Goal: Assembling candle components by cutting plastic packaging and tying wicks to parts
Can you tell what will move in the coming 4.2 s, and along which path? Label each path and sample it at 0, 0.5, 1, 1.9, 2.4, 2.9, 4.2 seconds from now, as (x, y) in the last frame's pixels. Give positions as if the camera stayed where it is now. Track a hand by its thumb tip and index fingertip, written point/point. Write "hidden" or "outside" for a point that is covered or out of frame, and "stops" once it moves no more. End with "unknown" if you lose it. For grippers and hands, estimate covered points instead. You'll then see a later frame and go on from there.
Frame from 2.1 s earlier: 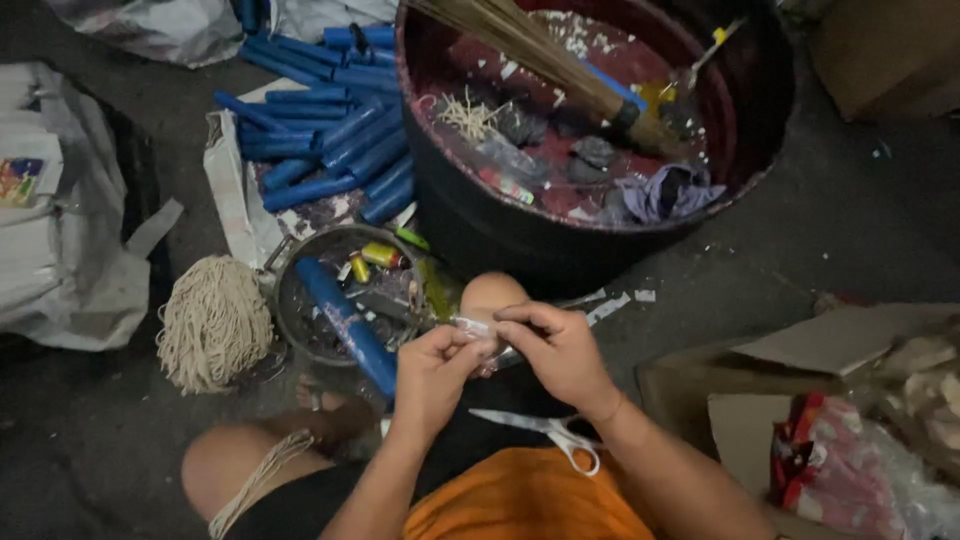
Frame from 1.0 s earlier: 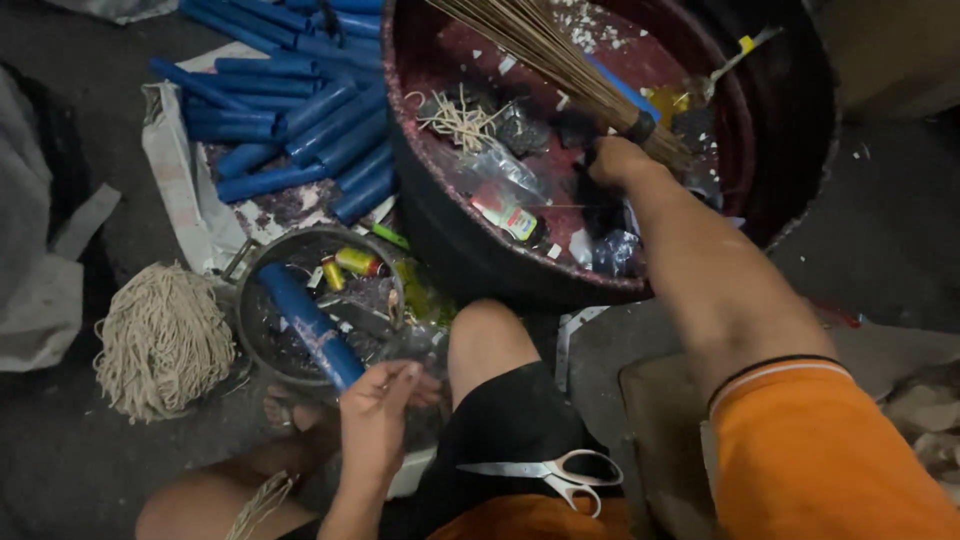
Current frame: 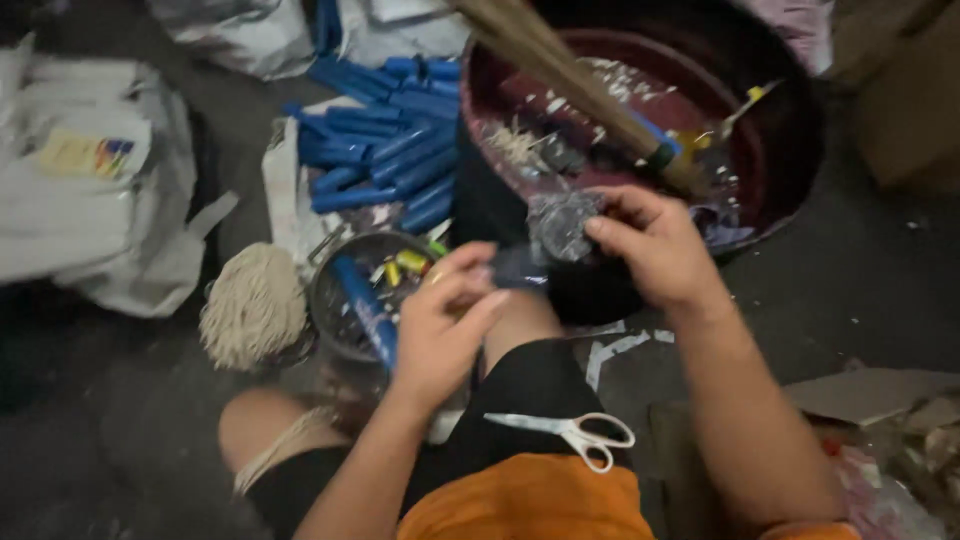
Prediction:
dark grey plastic square: (564, 226) (474, 303) (472, 305) (450, 323) (446, 329) (183, 419) hidden
short white wick string: hidden hidden hidden hidden hidden (323, 431) (424, 350)
left hand: (508, 297)/(496, 295) (468, 314)/(448, 310) (494, 346)/(465, 304) (451, 331)/(446, 322) (435, 343)/(439, 324) (188, 427)/(183, 433) (356, 403)/(368, 379)
right hand: (583, 226)/(583, 195) (506, 276)/(483, 271) (481, 299)/(486, 273) (470, 319)/(474, 295) (472, 325)/(468, 302) (337, 424)/(332, 419) (436, 348)/(437, 345)

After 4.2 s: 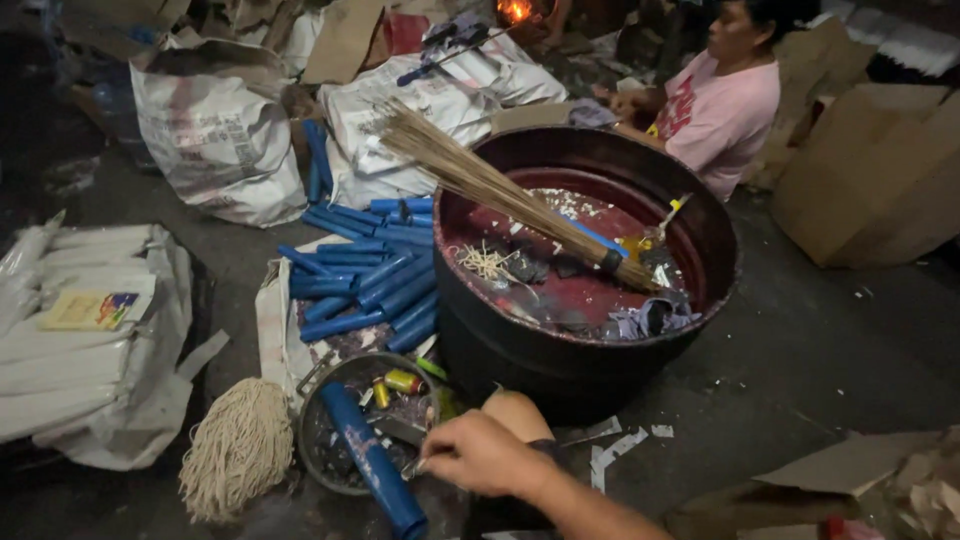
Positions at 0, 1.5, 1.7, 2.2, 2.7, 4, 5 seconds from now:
dark grey plastic square: hidden (376, 445) (388, 442) (395, 451) (404, 457) (407, 515) (403, 519)
short white wick string: (413, 468) (411, 506) (404, 482) (411, 492) (418, 491) (404, 538) hidden
left hand: (349, 532)/(360, 507) (371, 464)/(365, 462) (387, 462)/(380, 455) (404, 460)/(396, 452) (412, 467)/(402, 454) (403, 528)/(400, 520) (396, 531)/(393, 522)
right hand: (423, 464)/(424, 462) (396, 483)/(394, 483) (396, 463)/(391, 462) (420, 440)/(423, 412) (421, 439)/(428, 435) (503, 484)/(504, 480) (565, 292)/(570, 289)

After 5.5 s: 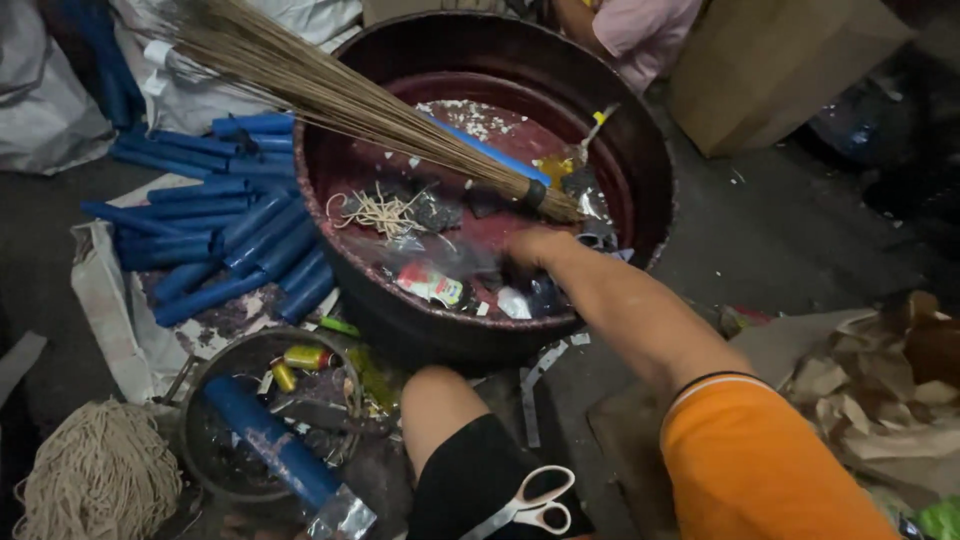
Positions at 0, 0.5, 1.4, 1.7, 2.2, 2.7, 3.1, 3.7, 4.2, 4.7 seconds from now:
dark grey plastic square: (339, 527) (341, 524) outside (351, 537) outside outside outside outside outside outside
thin wooden stick: hidden hidden outside outside outside outside outside (482, 539) outside outside
right hand: (510, 256)/(508, 255) (582, 241)/(591, 228) outside outside outside outside (573, 522)/(578, 517) (522, 530)/(539, 539) outside outside

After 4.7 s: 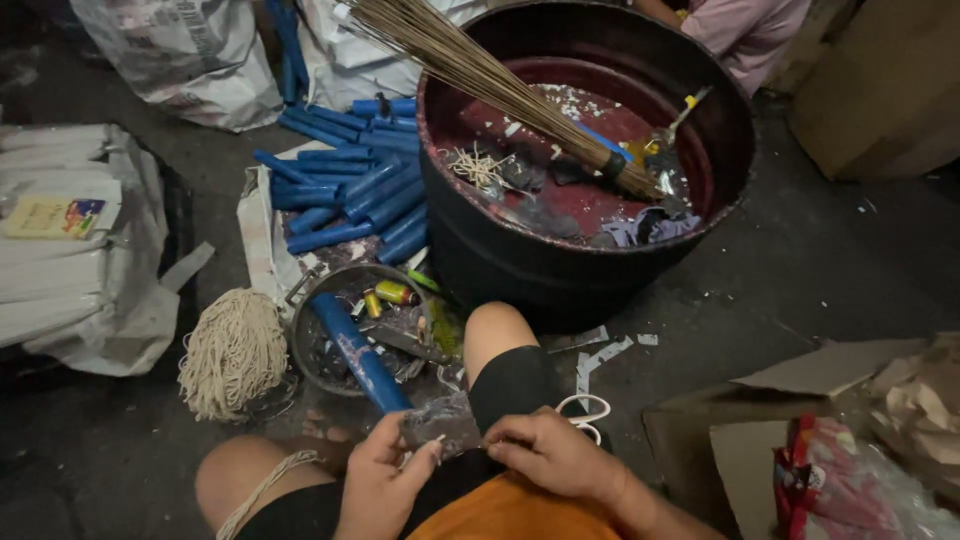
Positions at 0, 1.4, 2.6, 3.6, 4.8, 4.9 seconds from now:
dark grey plastic square: (441, 426) (424, 374) (435, 389) (426, 389) (434, 399) (431, 396)
short white wick string: (439, 449) (432, 391) (444, 406) (435, 408) (443, 414) (442, 414)
thin wooden stick: (489, 445) (457, 412) (463, 409) (443, 413) (455, 417) (453, 414)
left hand: (435, 446)/(432, 421) (417, 400)/(406, 383) (436, 411)/(427, 390) (420, 412)/(412, 398) (433, 418)/(429, 402) (431, 418)/(425, 403)
right hand: (489, 448)/(482, 450) (464, 422)/(445, 411) (471, 409)/(461, 414) (450, 415)/(438, 412) (461, 422)/(452, 415) (463, 419)/(451, 414)

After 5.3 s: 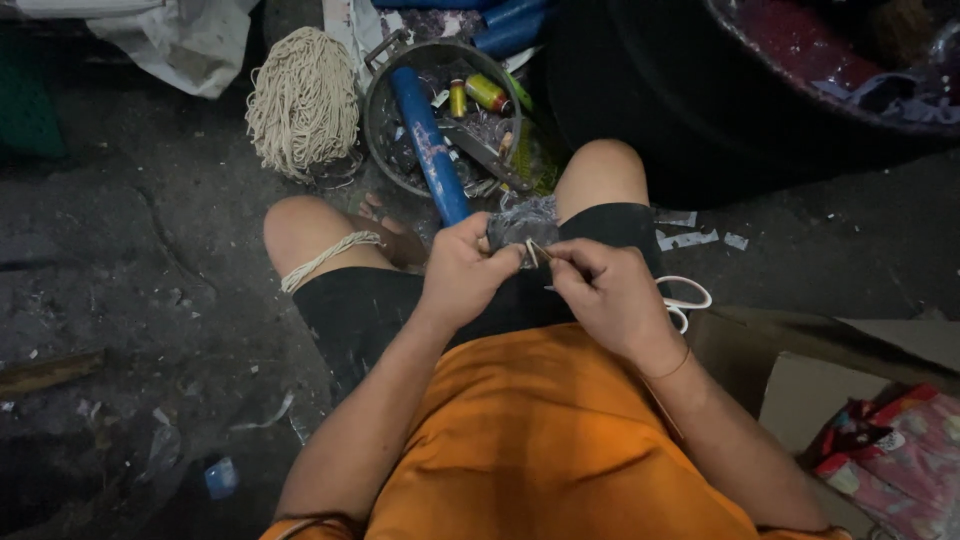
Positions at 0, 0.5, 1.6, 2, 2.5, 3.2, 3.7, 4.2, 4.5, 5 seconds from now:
dark grey plastic square: (522, 229) (532, 232) (525, 229) (504, 210) (523, 217) (527, 220) (511, 216) (520, 222) (531, 230) (495, 229)
short white wick string: (531, 252) (538, 253) (531, 250) (512, 231) (532, 239) (536, 241) (520, 238) (530, 248) (537, 249) hidden
thin wooden stick: (547, 253) hidden hidden (541, 244) (545, 246) (549, 244) (542, 250) (543, 249) (560, 238) (592, 217)
left hand: (510, 250)/(507, 243) (529, 250)/(528, 233) (521, 249)/(521, 233) (492, 229)/(493, 214) (509, 236)/(508, 226) (516, 239)/(515, 226) (498, 235)/(497, 228) (507, 245)/(505, 243) (527, 255)/(524, 239) (479, 237)/(480, 217)
right hand: (554, 262)/(540, 255) (548, 249)/(542, 250) (550, 253)/(546, 255) (550, 252)/(544, 254) (548, 251)/(539, 245) (557, 245)/(549, 244) (548, 260)/(542, 258) (547, 252)/(540, 250) (550, 250)/(542, 254) (599, 224)/(588, 216)

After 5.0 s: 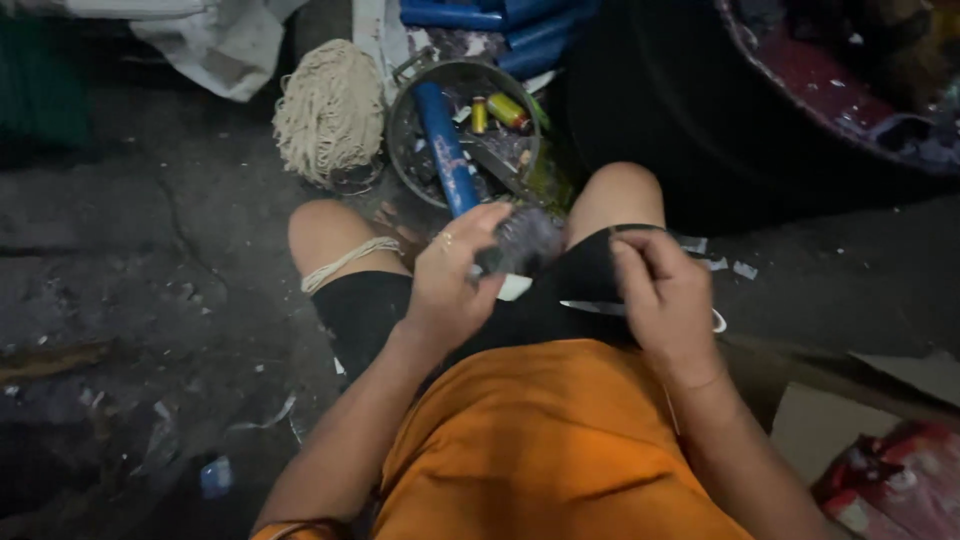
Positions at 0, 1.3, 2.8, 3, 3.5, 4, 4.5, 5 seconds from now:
dark grey plastic square: (521, 241) (532, 218) (541, 237) (536, 234) (538, 237) (539, 239) (540, 244) (536, 229)
thin wooden stick: (615, 235) (558, 252) hidden (554, 260) (560, 266) (559, 266) (557, 267) hidden
left hand: (504, 248)/(508, 229) (527, 240)/(520, 213) (536, 257)/(537, 229) (528, 254)/(529, 228) (532, 262)/(531, 240) (533, 262)/(534, 241) (533, 265)/(532, 243) (530, 255)/(520, 241)
right hand: (622, 242)/(611, 234) (564, 262)/(554, 254) (553, 254)/(545, 252) (564, 269)/(555, 262) (573, 274)/(560, 267) (573, 276)/(560, 270) (568, 277)/(559, 272) (565, 269)/(565, 268)

